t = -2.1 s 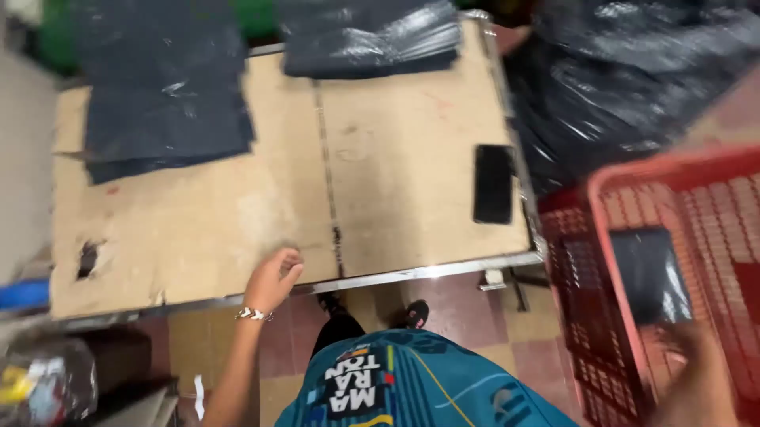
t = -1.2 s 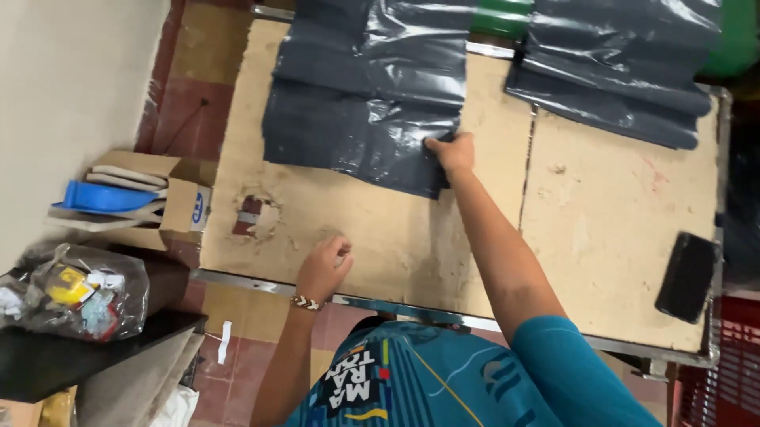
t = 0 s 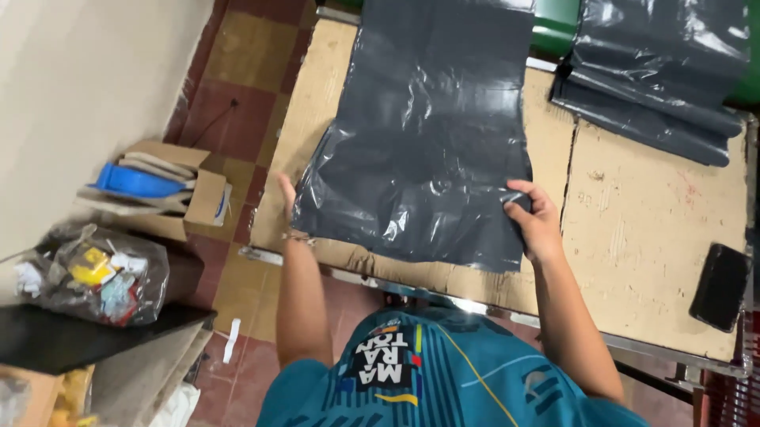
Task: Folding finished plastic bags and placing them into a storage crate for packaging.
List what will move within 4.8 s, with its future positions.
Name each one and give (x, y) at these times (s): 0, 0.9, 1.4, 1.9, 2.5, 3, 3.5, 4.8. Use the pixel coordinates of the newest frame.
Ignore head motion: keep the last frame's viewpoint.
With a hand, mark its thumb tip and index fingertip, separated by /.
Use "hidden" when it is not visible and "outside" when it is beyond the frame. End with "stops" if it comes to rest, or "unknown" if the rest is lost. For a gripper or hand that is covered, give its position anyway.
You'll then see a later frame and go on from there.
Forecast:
dark gray plastic bag: (430, 119) (448, 148) (438, 142) (436, 134) (442, 150) (428, 190) (433, 199) (417, 207)
dark gray plastic bag: (655, 69) (655, 69) (655, 69) (655, 69) hidden hidden hidden (621, 85)
left hand: (314, 177)/(325, 181) (298, 51)/(341, 48) (353, 122)/(336, 113) (446, 158)/(441, 123) (355, 86)/(401, 108) (345, 141)/(330, 134) (358, 252)/(354, 248) (532, 129)/(514, 109)
right hand: (506, 206)/(513, 183) (548, 115)/(546, 112) (502, 125)/(514, 121) (505, 88)/(519, 93) (500, 112)/(502, 109) (501, 227)/(488, 229) (389, 272)/(390, 222) (690, 180)/(696, 183)

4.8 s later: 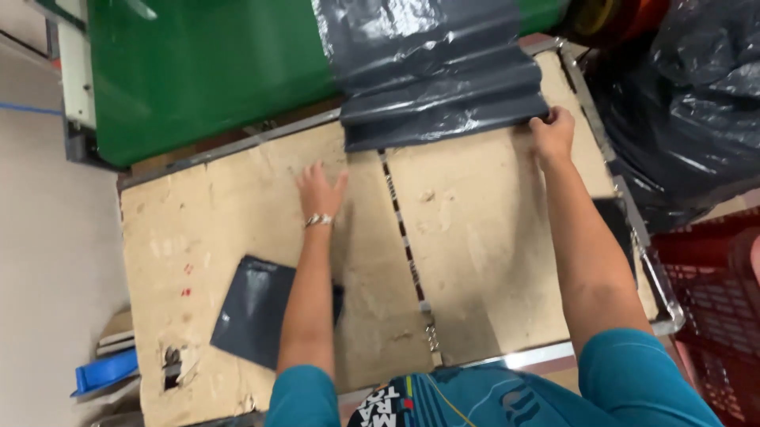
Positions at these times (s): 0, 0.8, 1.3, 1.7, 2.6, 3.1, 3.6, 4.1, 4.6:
dark gray plastic bag: (430, 62) (430, 114) (434, 233) (455, 349) (439, 192) (436, 189) (453, 223) (450, 238) (454, 240)
left hand: (344, 173)/(320, 163) (315, 194)/(310, 194) (360, 342)/(366, 314) outside (345, 144)/(329, 139) (356, 141)/(330, 120) (332, 175)/(380, 178) (356, 235)/(330, 226) (448, 319)/(445, 313)
right hand: (535, 122)/(543, 121) (577, 156)/(577, 147) (537, 326)/(555, 288) outside/(663, 388) (479, 93)/(492, 84) (473, 94)/(501, 66) (525, 184)/(519, 182) (552, 271)/(533, 251) (431, 313)/(429, 289)

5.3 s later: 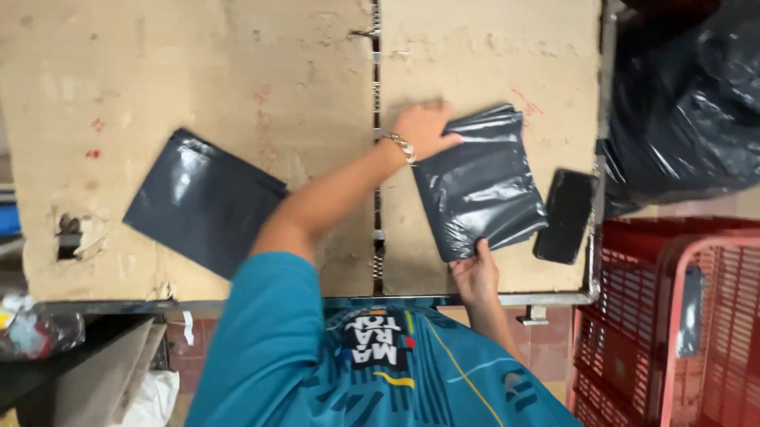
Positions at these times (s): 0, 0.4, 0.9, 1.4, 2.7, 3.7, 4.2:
dark gray plastic bag: (481, 184) (473, 232) (214, 204) (198, 199) (717, 347) (639, 298) (655, 289)
left hand: (462, 139)/(447, 110) (420, 248)/(396, 235) (156, 175)/(136, 184) (188, 194)/(134, 163) (684, 305)/(677, 285) (628, 267)/(617, 247) (643, 321)/(632, 306)
right hand: (484, 237)/(472, 234) (457, 259)/(464, 245) (249, 224)/(257, 212) (202, 286)/(182, 244) (733, 373)/(729, 369) (638, 338)/(642, 328) (654, 307)/(674, 288)

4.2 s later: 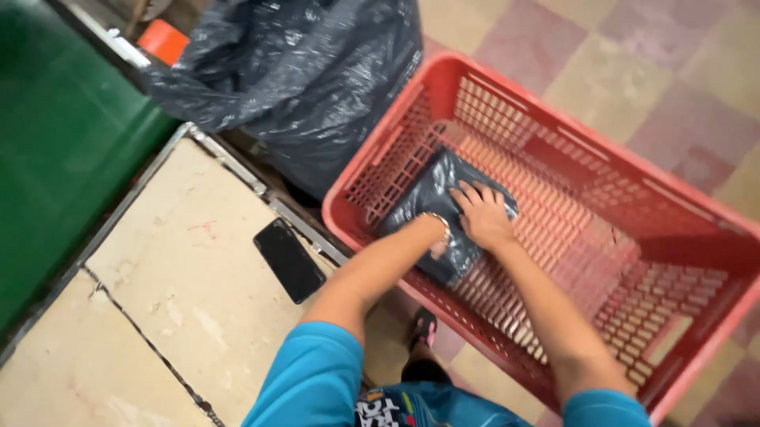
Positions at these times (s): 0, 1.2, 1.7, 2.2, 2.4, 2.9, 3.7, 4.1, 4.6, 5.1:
right hand: (463, 217)/(456, 193) outside outside (141, 424)/(140, 424) (135, 331)/(141, 318) (90, 232)/(113, 232) outside outside (86, 409)/(105, 376) outside

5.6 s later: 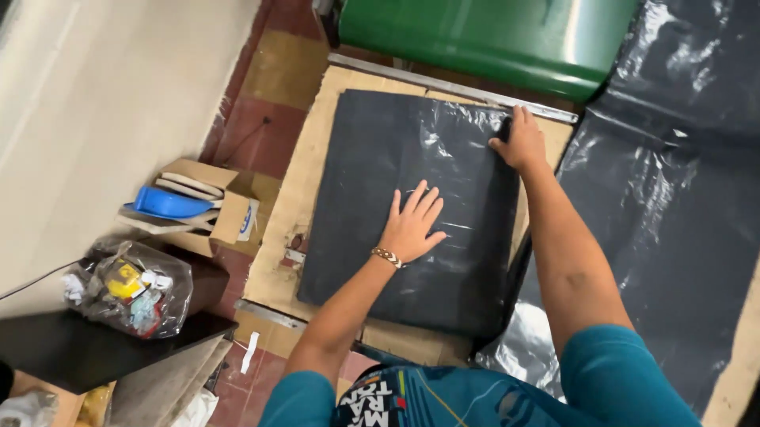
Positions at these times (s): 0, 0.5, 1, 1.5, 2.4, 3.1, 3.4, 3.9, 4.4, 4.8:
dark gray plastic bag: (410, 211) (410, 247) (408, 272) (393, 276) (414, 284) (376, 284) stops
dark gray plastic bag: (659, 202) (659, 202) (659, 202) (659, 202) (659, 202) (618, 300) (619, 295) (652, 276) (680, 426) (592, 251)
left hand: (444, 235)/(442, 200) (337, 155)/(390, 177) (335, 207)/(319, 193) (367, 271)/(349, 231) (364, 259)/(362, 251) (504, 390)/(530, 347) (521, 410)/(549, 355) (555, 328)/(545, 316) outside (578, 149)/(586, 160)
right hand: (491, 143)/(517, 106) (495, 224)/(491, 228) (446, 349)/(454, 308) (437, 258)/(463, 228) (437, 312)/(425, 317) (660, 395)/outside (689, 401)/(688, 411) outside outside (744, 244)/(747, 253)

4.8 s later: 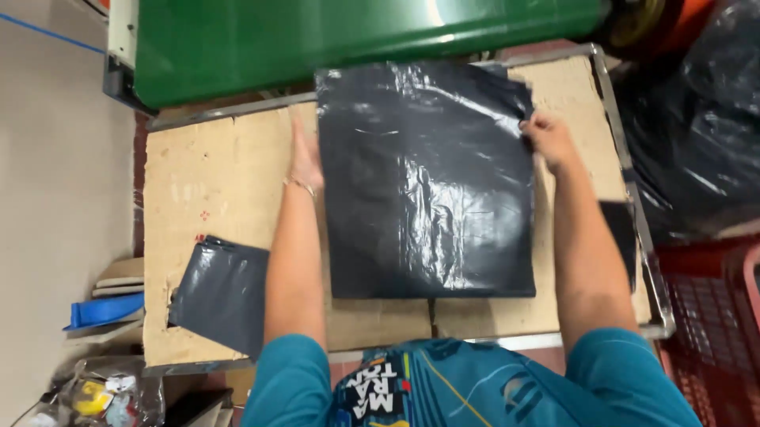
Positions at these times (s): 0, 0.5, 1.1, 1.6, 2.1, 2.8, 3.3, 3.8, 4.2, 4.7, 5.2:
dark gray plastic bag: (427, 184) (431, 179) (429, 181) (427, 233) (431, 238) (426, 260) (445, 244) (447, 266) (237, 294) (248, 288) (246, 343)
left hand: (294, 114)/(337, 117) (348, 154)/(340, 159) (373, 139)/(411, 151) (344, 197)/(345, 194) (428, 234)/(414, 200) (442, 309)/(433, 305) (397, 233)/(388, 239) (411, 262)/(402, 260) (176, 306)/(161, 302) (212, 270)/(196, 263) (234, 315)/(225, 304)
right hand: (520, 125)/(525, 131) (477, 111)/(517, 89) (478, 110)/(491, 99) (515, 252)/(507, 245) (420, 230)/(431, 192) (425, 337)/(417, 325) (489, 279)/(488, 291) (481, 289)/(478, 283) (310, 305)/(309, 300) (281, 301)/(294, 280) (254, 331)/(276, 320)

